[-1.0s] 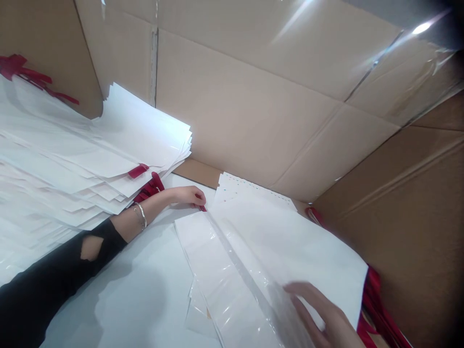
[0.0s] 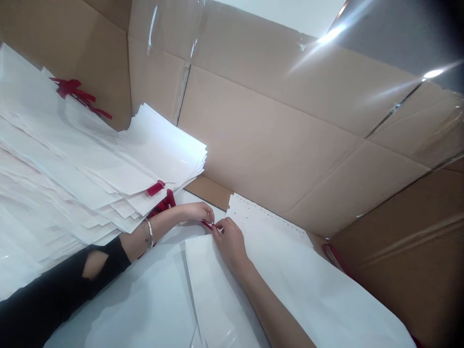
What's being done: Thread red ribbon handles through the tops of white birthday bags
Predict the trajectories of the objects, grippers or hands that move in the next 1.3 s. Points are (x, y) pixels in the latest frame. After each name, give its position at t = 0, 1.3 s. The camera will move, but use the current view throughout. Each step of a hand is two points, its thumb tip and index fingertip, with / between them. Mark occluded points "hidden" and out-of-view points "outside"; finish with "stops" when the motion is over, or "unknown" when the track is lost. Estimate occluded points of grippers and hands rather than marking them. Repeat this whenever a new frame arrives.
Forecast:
white birthday bag: (283, 298) (277, 284)
red ribbon: (209, 225) (229, 218)
left hand: (212, 223)/(212, 224) (223, 216)/(222, 213)
right hand: (215, 226)/(214, 231) (227, 214)/(225, 216)

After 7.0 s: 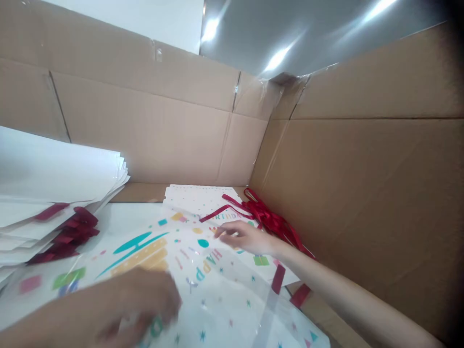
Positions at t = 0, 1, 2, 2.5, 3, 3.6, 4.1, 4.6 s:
white birthday bag: (181, 285) (156, 278) (163, 247) stops
red ribbon: hidden (290, 239) (207, 202) (153, 221) (156, 226) (151, 226) (149, 229) (166, 211)
thin metal threading needle: hidden hidden (213, 164) (168, 188) (188, 185) (190, 186) (189, 194) (186, 191)
left hand: (163, 317)/(178, 312) (154, 230)/(155, 220) (171, 195)/(187, 198) (134, 159)/(141, 161) (165, 180)/(161, 173) (168, 187)/(173, 182) (166, 185)/(171, 187) (160, 176)/(169, 179)
right hand: (223, 238)/(218, 242) (297, 214)/(298, 219) (217, 178)/(218, 182) (188, 204)/(185, 208) (196, 189)/(190, 189) (198, 191)/(193, 190) (198, 197)/(190, 197) (194, 196)/(186, 196)

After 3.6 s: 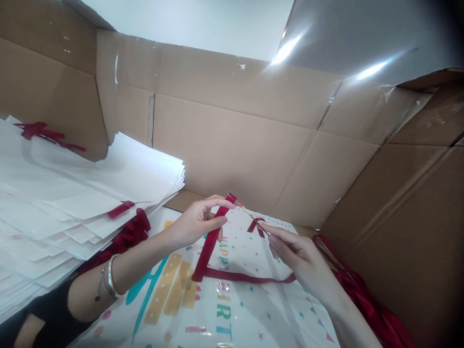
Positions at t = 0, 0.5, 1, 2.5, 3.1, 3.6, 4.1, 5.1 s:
red ribbon: (200, 271) (196, 272) (222, 253) hidden hidden hidden hidden hidden
thin metal threading needle: (255, 220) (253, 232) (251, 229) hidden hidden hidden hidden hidden
left hand: (230, 218)/(236, 211) (228, 214)/(232, 217) (224, 202)/(233, 207) unknown
right hand: (270, 235)/(256, 225) (269, 245)/(252, 236) (265, 244)/(249, 235) unknown

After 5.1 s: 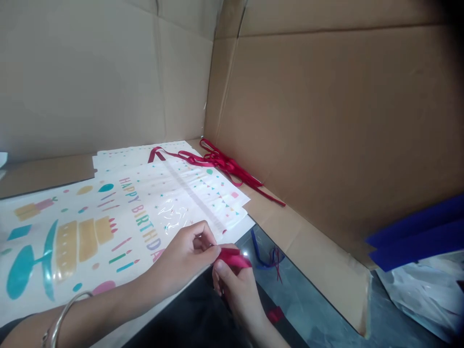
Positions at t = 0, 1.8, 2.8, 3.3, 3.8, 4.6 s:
white birthday bag: (109, 237) (127, 219) (122, 222) (123, 217) (118, 217) (137, 221)
red ribbon: (236, 261) (249, 240) (221, 281) (225, 274) (227, 268) (237, 265)
thin metal threading needle: hidden hidden (238, 259) (238, 264) (231, 248) (242, 252)
left hand: (223, 249)/(211, 253) (224, 234)/(230, 221) (222, 231)/(227, 229) (221, 235)/(230, 226) (217, 236)/(227, 222) (218, 240)/(227, 232)
right hand: (215, 259)/(211, 261) (228, 232)/(226, 232) (242, 265)/(243, 277) (245, 281)/(246, 299) (238, 258)/(234, 272) (251, 251)/(248, 262)

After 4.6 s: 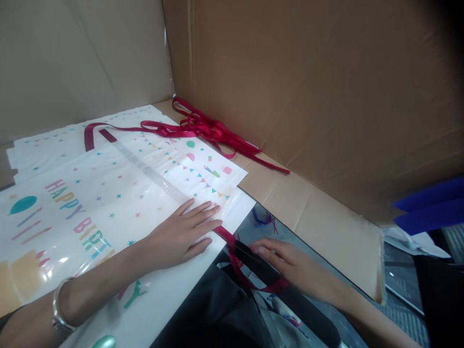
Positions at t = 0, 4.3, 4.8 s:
white birthday bag: (80, 246) (9, 246) (20, 246)
left hand: (210, 239)/(221, 224) (138, 184)/(143, 171) (139, 186)/(143, 171)

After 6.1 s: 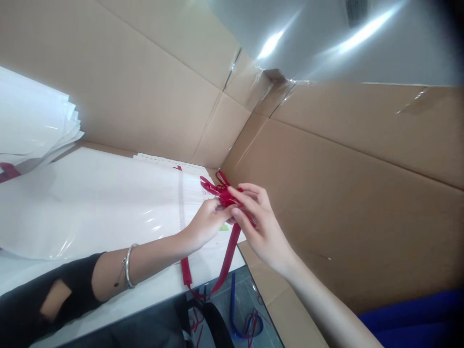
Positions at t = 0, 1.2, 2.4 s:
red ribbon: (228, 256) hidden outside
thin metal threading needle: hidden (207, 250) outside
right hand: (237, 211)/(229, 193) (225, 261)/(215, 256) outside

